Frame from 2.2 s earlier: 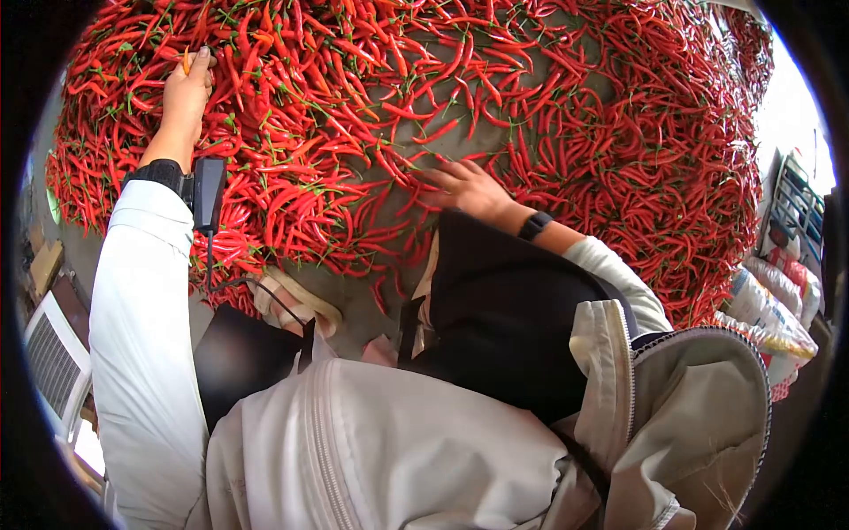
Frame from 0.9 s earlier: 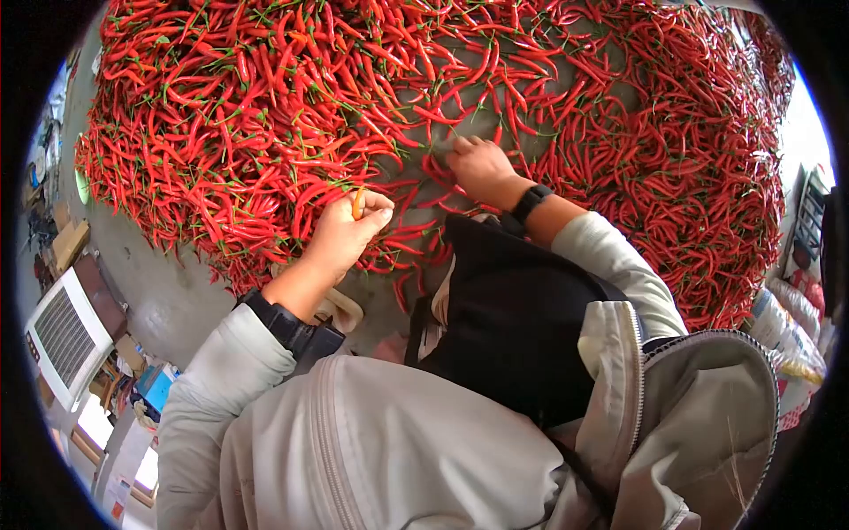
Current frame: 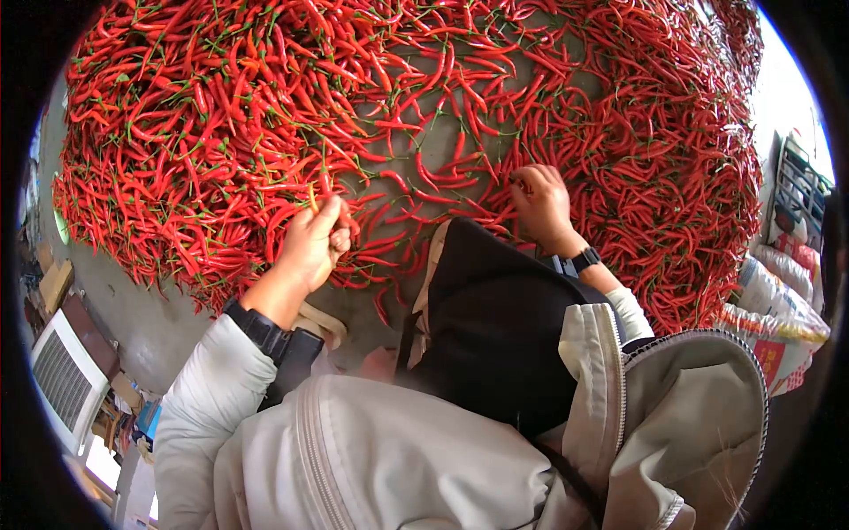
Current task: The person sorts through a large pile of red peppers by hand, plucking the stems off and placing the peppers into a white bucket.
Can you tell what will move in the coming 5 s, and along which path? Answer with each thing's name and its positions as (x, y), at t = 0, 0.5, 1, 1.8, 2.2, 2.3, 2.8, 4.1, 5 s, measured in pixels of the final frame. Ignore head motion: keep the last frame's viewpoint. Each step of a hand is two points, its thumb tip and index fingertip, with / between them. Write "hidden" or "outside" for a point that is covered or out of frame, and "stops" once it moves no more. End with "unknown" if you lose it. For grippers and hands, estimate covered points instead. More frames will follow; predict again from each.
bunch of chili peppers: (322, 212) (322, 230) (320, 223) (307, 230) (332, 200) (347, 185) (336, 197) (329, 217) (312, 205)
left hand: (335, 197)/(343, 210) (339, 228)/(350, 224) (339, 223)/(340, 222) (334, 226)/(342, 218) (354, 184)/(365, 174) (373, 168)/(382, 152) (328, 161)/(343, 159) (347, 193)/(360, 190) (325, 181)/(331, 193)
right hand: (511, 191)/(514, 177) (469, 204)/(455, 189) (497, 84)/(502, 44) (521, 63)/(528, 58) (473, 120)/(478, 110) (432, 161)/(432, 149) (523, 76)/(544, 46) (445, 151)/(448, 143) (501, 155)/(493, 144)

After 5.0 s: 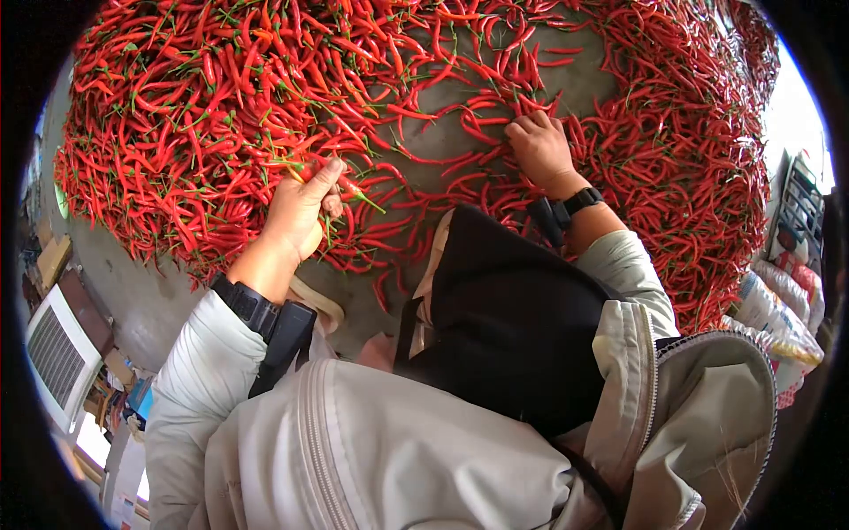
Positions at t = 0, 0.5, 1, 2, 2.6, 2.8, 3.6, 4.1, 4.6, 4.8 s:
bunch of chili peppers: (318, 183) (336, 174) (332, 169) (320, 180) (369, 169) (357, 176) (348, 181) (345, 184) (341, 187) (338, 187)
left hand: (334, 158)/(339, 171) (354, 159)/(367, 154) (348, 147)/(351, 155) (337, 160)/(335, 166) (399, 149)/(399, 152) (380, 149)/(381, 158) (370, 160)/(369, 167) (367, 162)/(366, 169) (364, 166)/(361, 170) (359, 167)/(356, 170)
right hand: (514, 146)/(507, 134) (509, 138)/(508, 118) (471, 185)/(456, 170) (428, 167)/(422, 156) (450, 181)/(443, 167) (545, 167)/(551, 158) (591, 154)/(586, 162) (585, 173)/(581, 165) (565, 176)/(575, 169) (572, 173)/(582, 165)

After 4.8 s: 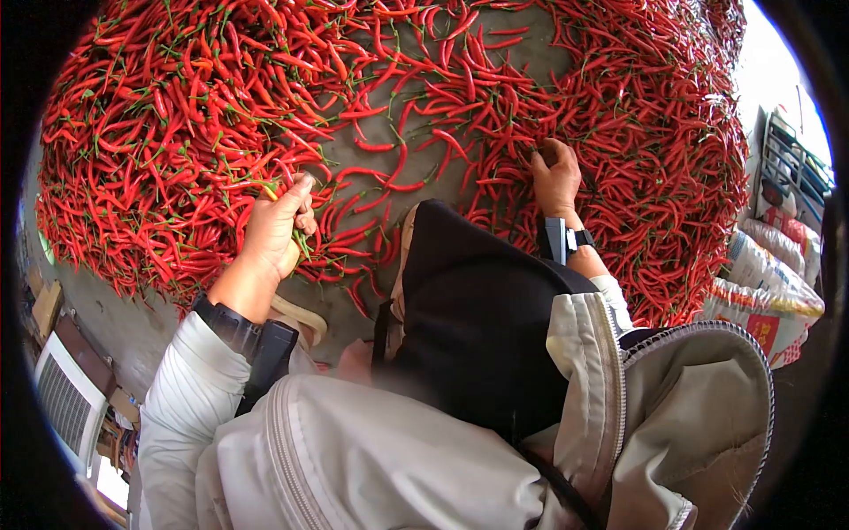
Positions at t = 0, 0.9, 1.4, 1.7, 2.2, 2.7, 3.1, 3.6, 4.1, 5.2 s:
bunch of chili peppers: (289, 201) (329, 190) (312, 200) (308, 196) (308, 200) (303, 207) (291, 209) (291, 214) (291, 223) (287, 221)
left hand: (307, 178)/(305, 181) (355, 180)/(357, 174) (337, 185)/(326, 186) (327, 191)/(325, 170) (327, 195)/(332, 170) (331, 205)/(335, 181) (318, 208)/(321, 186) (318, 220)/(319, 193) (317, 224)/(318, 199) (310, 220)/(313, 201)
right hand: (532, 153)/(543, 144) (434, 162)/(435, 149) (483, 186)/(483, 175) (494, 172)/(509, 131) (495, 96)/(493, 68) (448, 113)/(442, 72) (505, 173)/(494, 163) (372, 235)/(346, 238) (482, 117)/(476, 90) (498, 138)/(497, 116)

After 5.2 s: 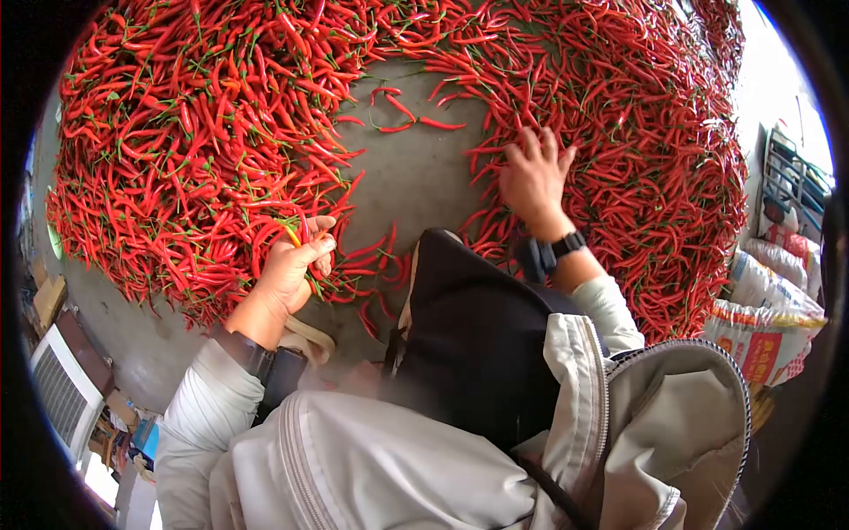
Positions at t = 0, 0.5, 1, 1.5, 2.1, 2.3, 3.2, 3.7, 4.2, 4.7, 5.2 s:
bunch of chili peppers: (306, 241) (283, 248) (294, 240) (301, 229) (278, 233) (270, 238) (249, 256) (237, 255) (239, 254) (233, 251) (254, 240)
left hand: (329, 242)/(332, 224) (309, 247)/(309, 232) (319, 238)/(321, 221) (321, 218)/(326, 204) (267, 197)/(279, 198) (268, 208)/(274, 207) (256, 233)/(259, 238) (251, 235)/(252, 236) (255, 237)/(256, 240) (253, 233)/(253, 234) (272, 226)/(272, 229)
right hand: (506, 170)/(505, 148) (397, 269)/(376, 265) (506, 136)/(516, 137) (463, 146)/(468, 141) (455, 192)/(461, 181) (456, 165)/(462, 156) (438, 182)/(427, 175) (310, 83)/(266, 72) (444, 73)/(433, 58) (386, 67)/(378, 18) (503, 138)/(497, 105)

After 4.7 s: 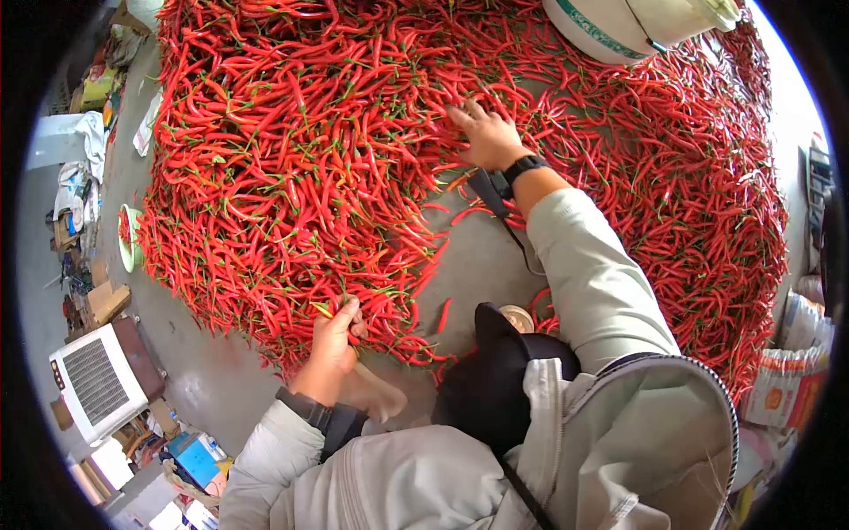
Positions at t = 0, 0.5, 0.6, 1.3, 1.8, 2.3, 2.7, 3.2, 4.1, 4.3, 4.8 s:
bunch of chili peppers: (336, 313) (355, 307) (354, 306) (357, 306) (360, 308) (368, 305) (363, 305) (364, 306) (350, 302) stops
left hand: (355, 300)/(354, 301) (371, 296)/(370, 299) (370, 296)/(369, 300) (376, 296)/(376, 298) (375, 296)/(376, 297) (388, 296)/(388, 297) (381, 295)/(382, 296) (381, 296)/(381, 297) (368, 295)/(366, 296) stops
right hand: (466, 164)/(455, 117) (565, 226)/(559, 196) (568, 201)/(577, 175) (578, 273)/(581, 250) (541, 280)/(539, 251) (571, 252)/(586, 223) (581, 275)/(583, 253) (545, 308)/(536, 289) (487, 164)/(478, 152) (431, 169)/(408, 142) (504, 205)/(503, 200)

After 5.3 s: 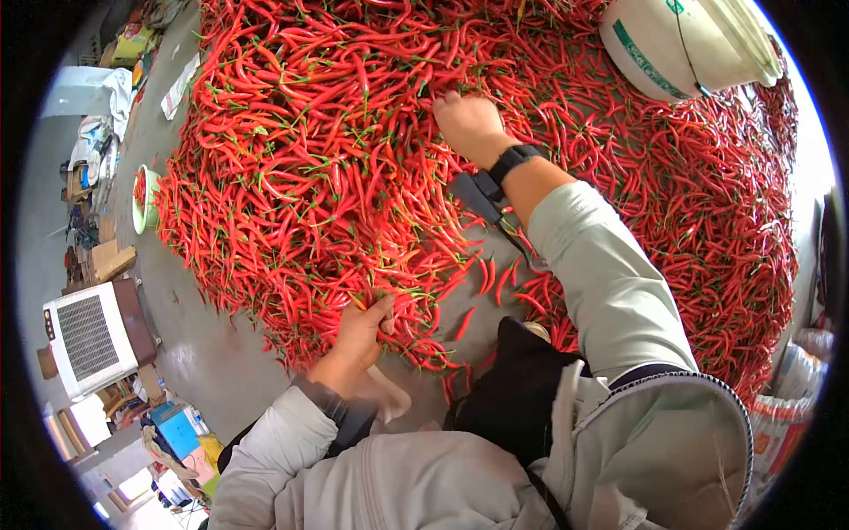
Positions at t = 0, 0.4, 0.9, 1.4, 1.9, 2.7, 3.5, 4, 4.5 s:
bunch of chili peppers: (370, 305) (384, 277) (368, 291) (397, 304) (397, 300) (400, 306) (447, 299) (435, 298) (428, 284)
red chili pepper with green stem: hidden hidden hidden hidden hidden hidden (482, 298) (469, 289) (463, 290)
left hand: (390, 297)/(388, 298) (408, 268)/(404, 265) (378, 270)/(380, 279) (400, 280)/(396, 284) (403, 272)/(403, 286) (409, 279)/(404, 291) (465, 287)/(460, 279) (454, 294)/(449, 283) (450, 275)/(445, 274)
right hand: (451, 119)/(449, 112) (432, 273)/(437, 263) (499, 190)/(482, 172) (558, 285)/(550, 274) (589, 198)/(590, 163) (567, 199)/(563, 190) (502, 305)/(501, 290) (485, 300)/(483, 283) (473, 304)/(468, 285)

